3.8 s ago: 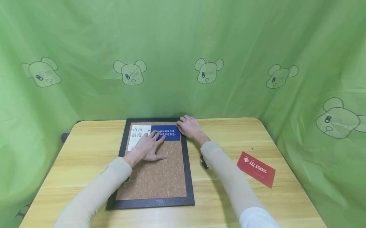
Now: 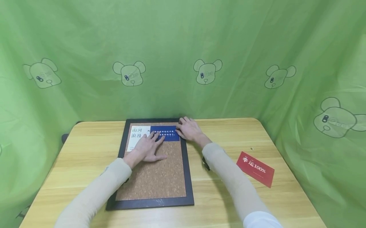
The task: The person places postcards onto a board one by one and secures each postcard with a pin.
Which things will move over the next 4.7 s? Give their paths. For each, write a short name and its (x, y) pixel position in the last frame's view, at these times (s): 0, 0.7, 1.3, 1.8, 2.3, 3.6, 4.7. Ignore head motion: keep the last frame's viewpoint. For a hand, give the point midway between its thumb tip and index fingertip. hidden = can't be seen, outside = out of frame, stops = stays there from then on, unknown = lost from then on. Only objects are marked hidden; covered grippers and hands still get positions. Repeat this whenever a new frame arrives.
right hand: (185, 129) (186, 128) (190, 130) (191, 131) (195, 133) (213, 142) (238, 154)

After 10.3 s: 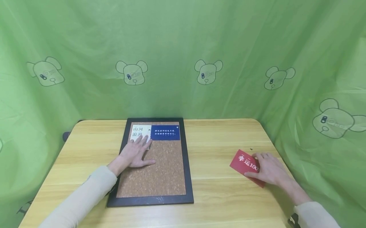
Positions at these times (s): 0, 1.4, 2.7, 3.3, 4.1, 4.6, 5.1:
red postcard with white lettering: (249, 167) (247, 168) (246, 165) (241, 160) (229, 156) (221, 154) (213, 153)
right hand: (256, 164) (255, 155) (252, 152) (246, 148) (234, 144) (226, 142) (218, 141)

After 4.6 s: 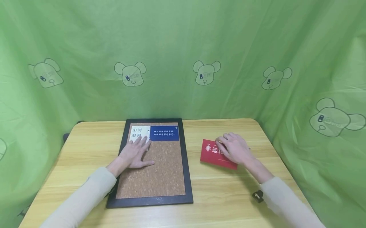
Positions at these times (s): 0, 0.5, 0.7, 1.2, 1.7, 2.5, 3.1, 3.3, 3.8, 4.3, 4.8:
red postcard with white lettering: (220, 154) (212, 153) (209, 153) (200, 153) (193, 152) (185, 151) (178, 150) (176, 149) (172, 151) (169, 151) (167, 151)
right hand: (225, 142) (217, 141) (214, 141) (206, 141) (198, 139) (191, 139) (184, 138) (181, 138) (177, 140) (173, 140) (171, 143)

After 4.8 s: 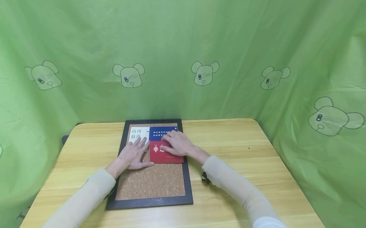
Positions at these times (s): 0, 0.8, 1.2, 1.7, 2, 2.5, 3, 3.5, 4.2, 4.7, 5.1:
right hand: (170, 143) (171, 148) (171, 148) (170, 148) (170, 148) (169, 148) (169, 148) (171, 148) (187, 145) (203, 146) (217, 145)

